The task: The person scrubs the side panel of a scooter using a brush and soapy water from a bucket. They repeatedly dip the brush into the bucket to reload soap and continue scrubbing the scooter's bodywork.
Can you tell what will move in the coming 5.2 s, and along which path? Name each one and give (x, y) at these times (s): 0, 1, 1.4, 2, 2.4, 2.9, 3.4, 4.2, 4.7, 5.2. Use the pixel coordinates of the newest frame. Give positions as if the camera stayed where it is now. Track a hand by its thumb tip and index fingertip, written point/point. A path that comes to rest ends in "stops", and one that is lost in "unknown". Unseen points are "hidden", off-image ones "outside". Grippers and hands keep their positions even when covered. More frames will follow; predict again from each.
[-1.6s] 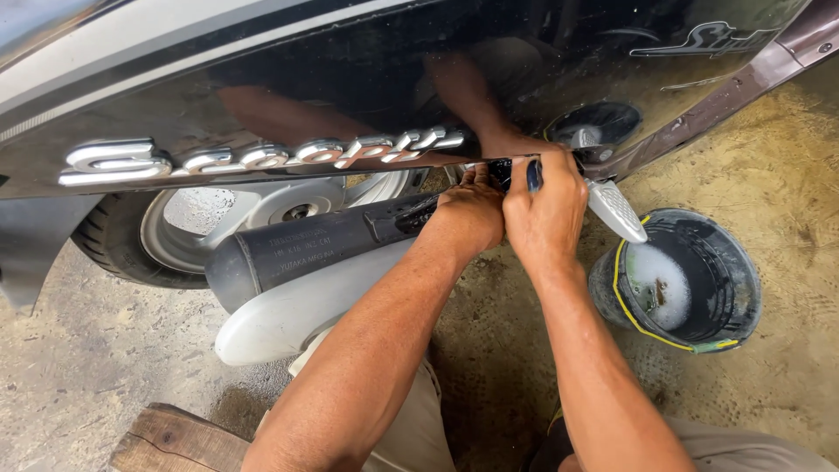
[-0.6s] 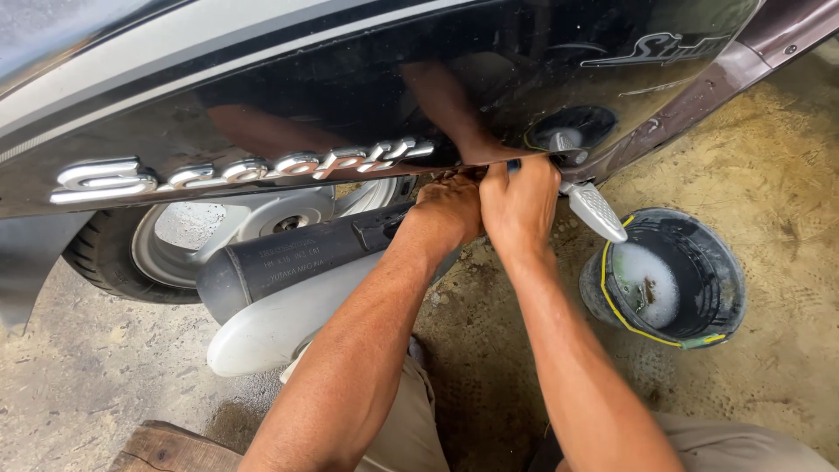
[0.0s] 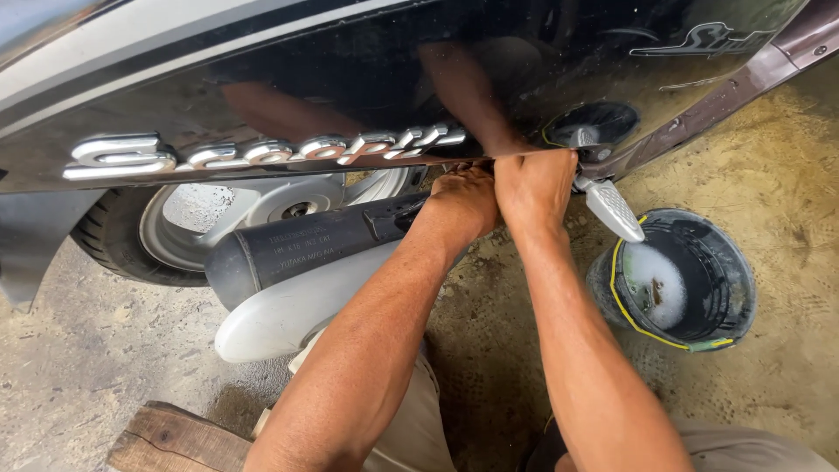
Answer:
small paintbrush with dark-tipped wooden handle: hidden (540, 196) (539, 182) (537, 165) (536, 155) (529, 156) (529, 177) (540, 208) (518, 197) (495, 191)
left hand: (485, 198)/(473, 188) (484, 201)/(485, 173) (488, 202)/(476, 177) (491, 200)/(471, 203) (487, 198)/(476, 184) (484, 194)/(477, 184) (488, 188)/(486, 182) (481, 196)/(487, 171) (475, 197)/(463, 188) (453, 189)/(447, 187)
right hand: (516, 160)/(511, 167) (534, 178)/(538, 165) (526, 151)/(512, 155) (455, 91)/(465, 79) (522, 153)/(535, 159) (526, 155)/(523, 140) (515, 161)/(518, 164) (530, 203)/(524, 191) (510, 184)/(502, 170) (480, 177)/(475, 173)

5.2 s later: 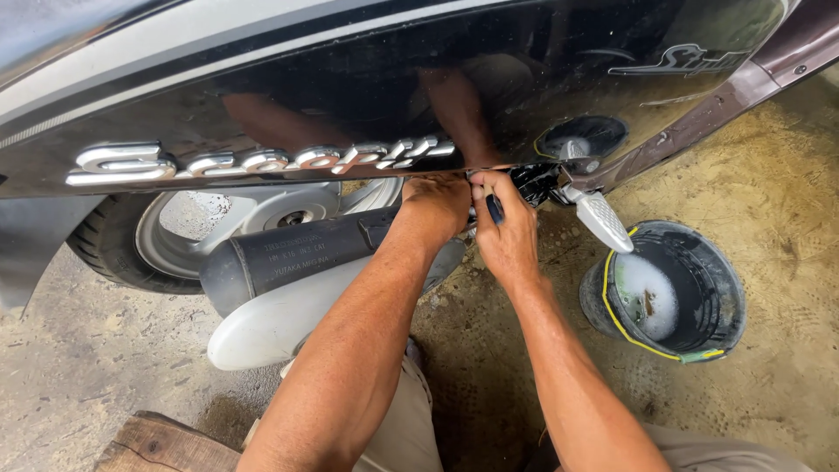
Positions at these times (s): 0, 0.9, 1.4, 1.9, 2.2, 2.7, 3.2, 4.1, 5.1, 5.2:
small paintbrush with dark-tipped wooden handle: (492, 201) (533, 171) (525, 219) (519, 226) (508, 220) (513, 205) (529, 211) (518, 175) (534, 208) (538, 211)
left hand: (451, 199)/(445, 197) (463, 197)/(458, 191) (467, 195)/(461, 190) (466, 201)/(460, 193) (466, 200)/(462, 197) (459, 206)/(452, 202) (461, 197)/(458, 197) (472, 201)/(460, 197) stops
right hand: (477, 187)/(472, 183) (531, 169)/(523, 163) (516, 221)/(513, 210) (515, 219)/(507, 211) (489, 220)/(495, 208) (500, 202)/(500, 197) (517, 204)/(513, 198) (511, 171)/(506, 161) (525, 189)/(531, 170) (525, 201)/(533, 184)

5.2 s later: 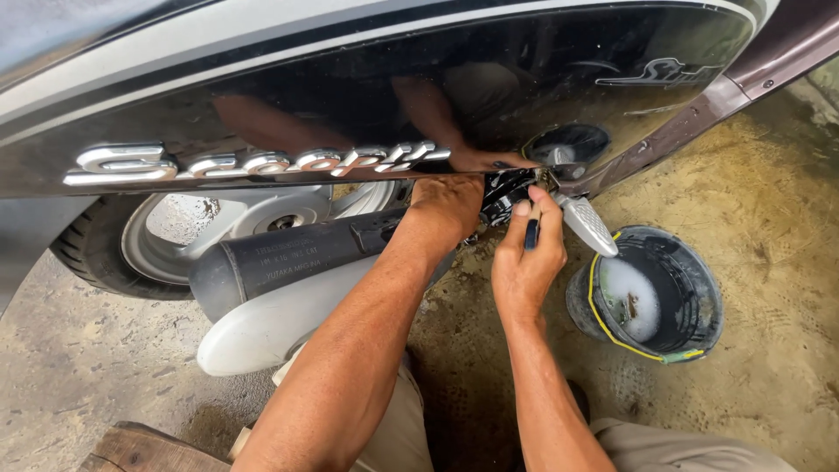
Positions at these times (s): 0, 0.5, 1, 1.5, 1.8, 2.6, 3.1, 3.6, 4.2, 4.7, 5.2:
small paintbrush with dark-tipped wooden handle: (536, 210) (542, 216) (524, 219) (508, 255) (538, 276) (602, 269) (599, 236) (572, 252) (516, 287) (527, 284) (519, 282)
left hand: (468, 206)/(459, 198) (472, 213)/(459, 202) (462, 212)/(452, 205) (464, 206)/(452, 198) (465, 218)/(457, 190) (466, 222)/(464, 194) (456, 264)/(453, 216) (448, 272)/(448, 222) (434, 273)/(424, 230) (429, 278)/(413, 225) (447, 268)/(414, 226)
right hand: (524, 200)/(531, 185) (535, 222)/(538, 205) (515, 228)/(511, 213) (500, 261)/(496, 248) (531, 283)/(527, 270) (597, 281)/(592, 255) (589, 250)/(592, 226) (562, 270)/(563, 246) (528, 289)/(506, 281) (538, 279)/(523, 279) (525, 276)/(511, 272)

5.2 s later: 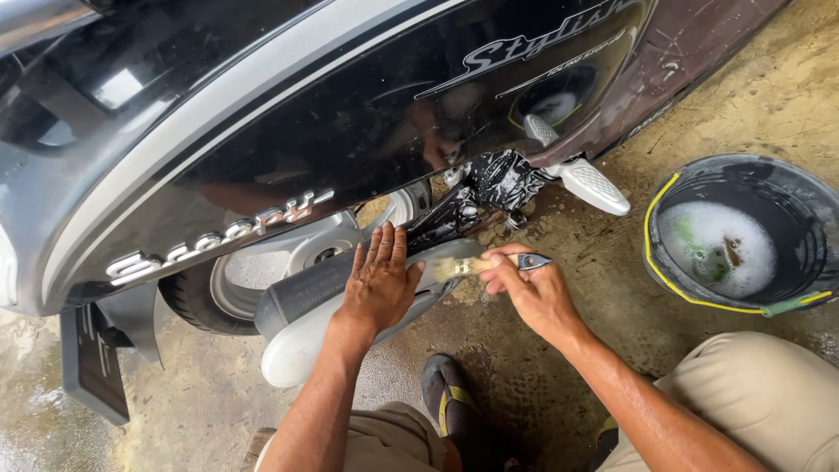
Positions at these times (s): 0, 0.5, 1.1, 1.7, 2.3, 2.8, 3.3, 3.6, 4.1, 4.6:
small paintbrush with dark-tipped wooden handle: (490, 265) (502, 255) (511, 266) (481, 244) (463, 263) (483, 235) (488, 224) (474, 228) (478, 222) (461, 228)
left hand: (425, 264)/(397, 231) (429, 265)/(417, 228) (443, 251)/(434, 215) (434, 234)/(431, 207) (431, 229)/(426, 209) (431, 234)/(425, 212) (426, 236)/(422, 211) (423, 236)/(419, 210) (404, 239)/(399, 211) (436, 245)/(425, 201)
right hand: (493, 258)/(484, 256) (508, 247)/(499, 248) (508, 264)/(500, 263) (486, 258)/(474, 244) (457, 272)/(446, 261) (485, 248)/(475, 229) (488, 238)/(480, 222) (475, 247)/(465, 231) (482, 241)/(472, 224) (469, 240)/(453, 226)

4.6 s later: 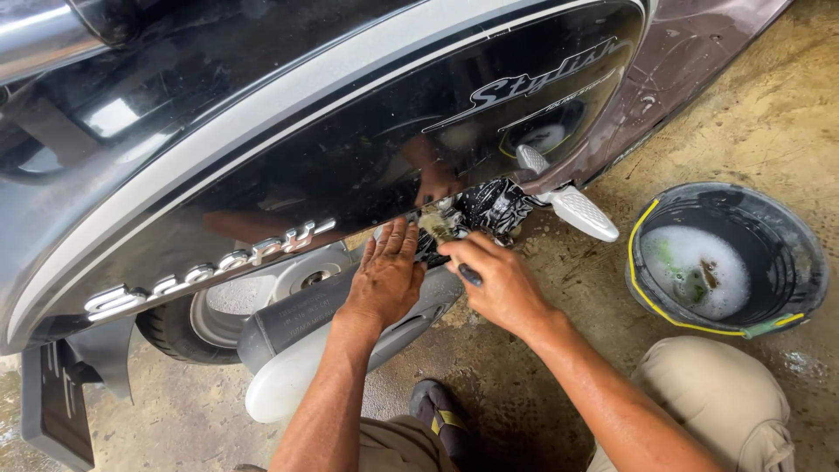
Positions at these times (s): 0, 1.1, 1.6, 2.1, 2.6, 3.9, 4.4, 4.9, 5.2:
small paintbrush with dark-tipped wooden handle: (450, 253) (473, 219) (495, 258) (515, 251) (512, 268) (525, 261) (543, 254) stops
left hand: (423, 269)/(412, 226) (434, 272)/(422, 223) (451, 228)/(446, 189) (451, 237)/(455, 196) (457, 243)/(466, 198) (467, 244)/(473, 199) stops
right hand: (458, 265)/(442, 251) (475, 230)/(457, 216) (498, 273)/(484, 258) (511, 262)/(505, 239) (512, 280)/(505, 257) (525, 272)/(517, 256) (537, 257)/(536, 240) (536, 259)/(532, 242) (542, 255)/(539, 240)

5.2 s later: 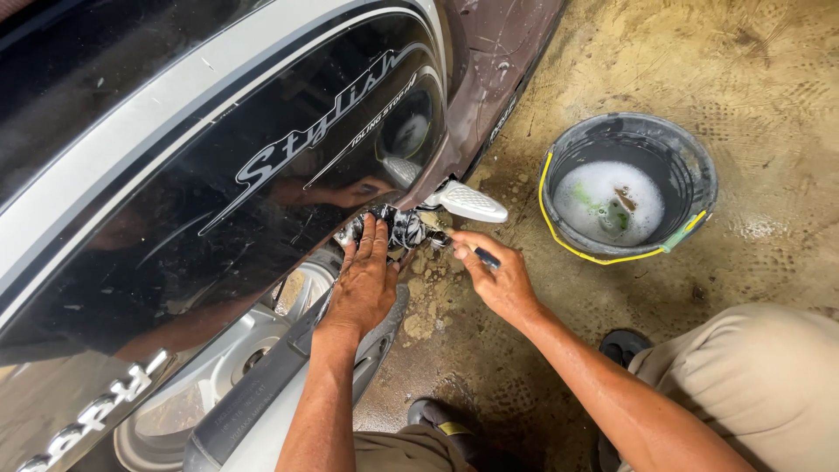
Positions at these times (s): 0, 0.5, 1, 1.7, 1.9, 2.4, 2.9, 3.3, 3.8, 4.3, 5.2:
small paintbrush with dark-tipped wooden handle: (464, 246) (459, 250) (465, 247) (427, 276) (445, 276) (430, 283) (433, 267) (432, 263) (426, 264) (435, 263) (427, 260)
left hand: (392, 268)/(379, 224) (392, 270)/(378, 225) (394, 271)/(379, 226) (375, 263)/(386, 226) (377, 262)/(387, 227) (381, 261)/(387, 223) (382, 262)/(388, 223) (386, 264)/(387, 224) (387, 264)/(387, 224) (385, 265)/(387, 225) (375, 275)/(373, 238)
right hand: (460, 249)/(451, 236) (461, 255)/(451, 245) (463, 252)/(456, 237) (433, 289)/(417, 280) (451, 288)/(439, 280) (431, 293)/(418, 290) (439, 275)/(427, 267) (440, 274)/(427, 264) (429, 276)/(416, 264) (432, 270)/(422, 260) (443, 264)/(431, 259)

